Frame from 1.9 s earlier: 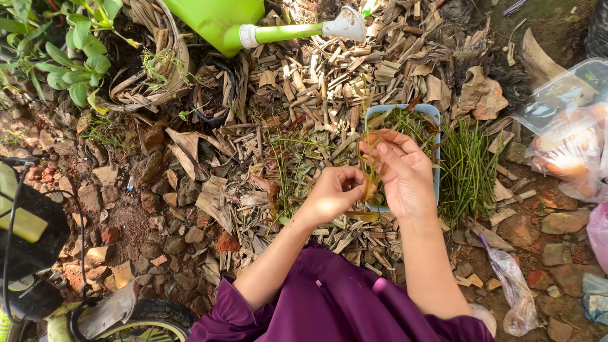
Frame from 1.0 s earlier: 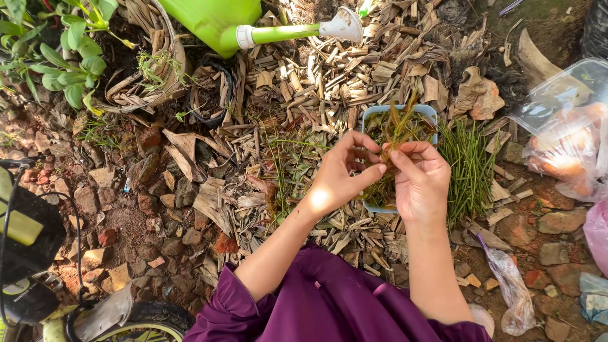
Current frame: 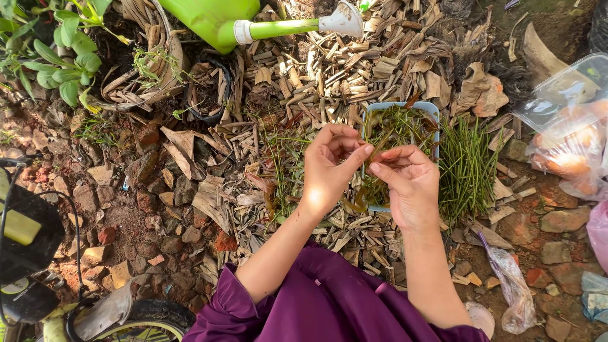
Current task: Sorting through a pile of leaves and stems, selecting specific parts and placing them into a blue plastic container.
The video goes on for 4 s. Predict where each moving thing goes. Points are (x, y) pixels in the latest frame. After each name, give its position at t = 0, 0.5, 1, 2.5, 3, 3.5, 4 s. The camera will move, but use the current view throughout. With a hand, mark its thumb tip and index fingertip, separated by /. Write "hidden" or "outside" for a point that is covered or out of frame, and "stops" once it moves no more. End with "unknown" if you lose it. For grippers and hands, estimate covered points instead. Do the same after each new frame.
thin sprig with yellow-brown leaves: (369, 166) (352, 142) (362, 156) (397, 161) hidden hidden hidden
left hand: (368, 149)/(355, 135) (336, 121)/(305, 109) (341, 123)/(347, 123) (374, 154)/(376, 153) (309, 135)/(308, 124) (287, 149)/(295, 145) (381, 175)/(378, 172)
right hand: (377, 167)/(388, 154) (377, 172)/(385, 171) (371, 182)/(379, 178) (414, 169)/(424, 165) (470, 178)/(484, 172) (419, 177)/(437, 159) (388, 163)/(388, 157)

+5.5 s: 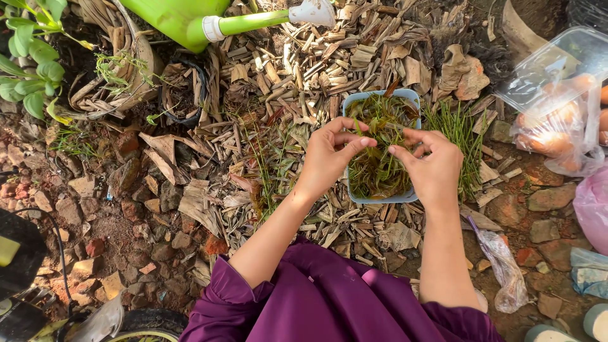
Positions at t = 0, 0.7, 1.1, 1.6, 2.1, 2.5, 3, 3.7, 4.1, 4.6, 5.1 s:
short green sprig: (372, 139) (336, 150) (376, 163) (391, 161) hidden hidden hidden hidden hidden hidden hidden
long green stem with narrow leaves: hidden hidden hidden hidden (261, 171) (340, 135) (377, 132) (367, 147) (315, 116) (315, 117) (334, 132)
left hand: (367, 140)/(367, 129) (341, 153)/(340, 146) (355, 164)/(353, 168) (333, 155)/(330, 141) (261, 168)/(258, 168) (339, 170)/(339, 165) (370, 145)/(372, 125) (364, 126)/(375, 124) (304, 97)/(315, 93) (319, 117)/(328, 116) (339, 130)/(347, 130)
right hand: (395, 146)/(405, 132) (384, 160)/(385, 155) (394, 170)/(394, 158) (403, 160)/(407, 149) (446, 156)/(459, 151) (375, 147)/(377, 132) (384, 146)/(388, 144) (382, 167)/(388, 166) (399, 163)/(399, 160) (412, 150)/(396, 139) (404, 154)/(403, 147)

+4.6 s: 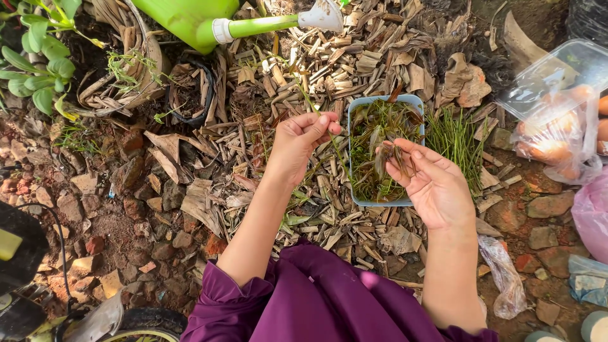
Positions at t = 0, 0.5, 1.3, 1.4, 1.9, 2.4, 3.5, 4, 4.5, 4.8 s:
long green stem with narrow leaves: (321, 118) (339, 134) (327, 144) (327, 142) (328, 143) (325, 144) (378, 166) (410, 145) hidden hidden
left hand: (326, 118)/(334, 118) (344, 132)/(352, 132) (333, 139)/(340, 142) (332, 140)/(339, 141) (333, 143)/(340, 146) (328, 143)/(334, 144) (350, 161)/(355, 163) (359, 141)/(361, 125) (317, 176)/(326, 151) (312, 160)/(316, 155)
right hand: (416, 152)/(400, 142) (408, 157)/(407, 150) (396, 166)/(393, 157) (400, 162)/(397, 149) (388, 161)/(388, 154) (401, 157)/(403, 148) (409, 170)/(414, 166) (405, 173)/(411, 170) (435, 175)/(461, 158) (432, 170)/(454, 154)

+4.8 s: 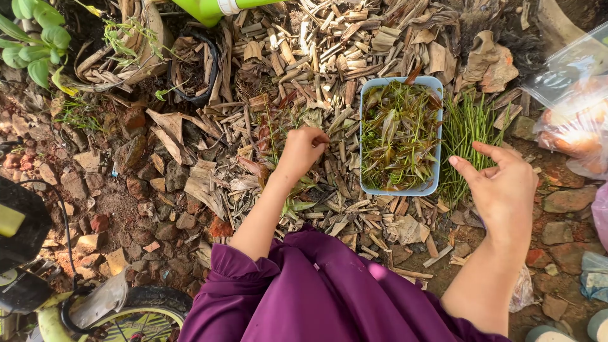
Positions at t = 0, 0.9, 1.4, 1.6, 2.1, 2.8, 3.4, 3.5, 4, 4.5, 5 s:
long sprig with green and brown leaves: hidden (376, 161) (413, 153) (409, 152) (372, 178) (429, 142) (384, 151) (386, 151) (396, 140) (407, 111) (405, 121)
left hand: (323, 145)/(328, 139) (398, 130)/(400, 114) (344, 140)/(342, 156) (339, 153)/(327, 161) (339, 153)/(347, 152) (361, 192)/(359, 189) (343, 192)/(343, 189) (343, 188)/(345, 187) (351, 209)/(350, 204) (383, 173)/(380, 170) (387, 177)/(383, 175)
right hand: (453, 161)/(478, 145) (388, 156)/(382, 155) (433, 139)/(425, 138) (439, 136)/(433, 135) (383, 147)/(380, 149) (455, 121)/(449, 124) (411, 139)/(410, 143) (410, 140)/(410, 133) (456, 127)/(453, 122) (401, 166)/(401, 153) (423, 148)/(426, 130)

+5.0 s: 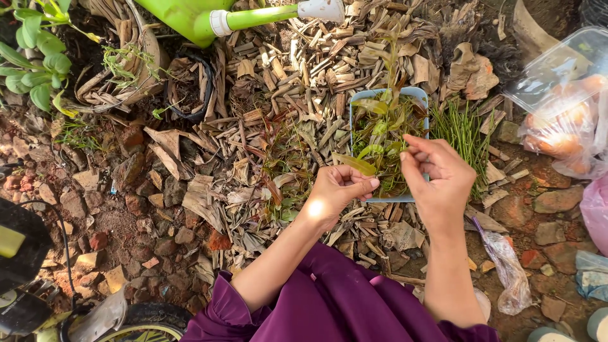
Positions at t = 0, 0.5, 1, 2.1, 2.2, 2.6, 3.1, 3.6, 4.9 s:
long sprig with green and brown leaves: (388, 128) (404, 125) (411, 125) (404, 120) (403, 118) (406, 113) (407, 126) (386, 121) (409, 134)
left hand: (374, 183)/(371, 181) (373, 190)/(371, 188) (372, 188)/(369, 186) (368, 175)/(364, 173) (370, 177)/(365, 175) (367, 180)/(364, 176) (376, 190)/(370, 185) (371, 183)/(369, 169) (383, 187)/(382, 177)
right hand: (404, 153)/(406, 136) (412, 150)/(413, 145) (405, 145)/(407, 141) (374, 175)/(372, 166) (376, 173)/(372, 166) (385, 170)/(385, 156) (387, 165)/(387, 156) (377, 174)/(378, 165) (443, 148)/(443, 133)

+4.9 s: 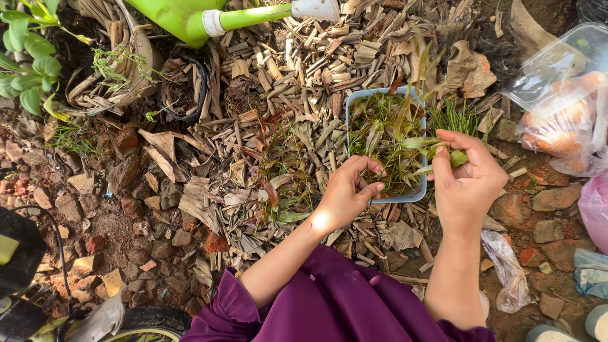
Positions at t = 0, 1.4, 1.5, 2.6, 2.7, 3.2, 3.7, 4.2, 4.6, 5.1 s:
long sprig with green and brown leaves: (407, 133) (414, 144) (415, 143) (401, 137) (382, 154) (389, 161) (387, 163) (388, 166) (381, 166) (378, 159)
left hand: (381, 186)/(380, 176) (380, 183)/(385, 182) (379, 183)/(384, 182) (365, 178)/(366, 176) (368, 171)/(370, 170) (376, 175)/(376, 172) (378, 175)/(378, 173) (377, 185)/(376, 182) (374, 188)/(373, 187) (364, 177)/(363, 175)
right hand: (441, 146)/(441, 132) (417, 143)/(419, 139) (419, 144)/(420, 140) (431, 132)/(433, 128) (393, 166)/(397, 145) (411, 146)/(414, 137) (390, 150)/(392, 144) (401, 139)/(403, 129) (390, 142)/(391, 135) (402, 132)/(400, 124)

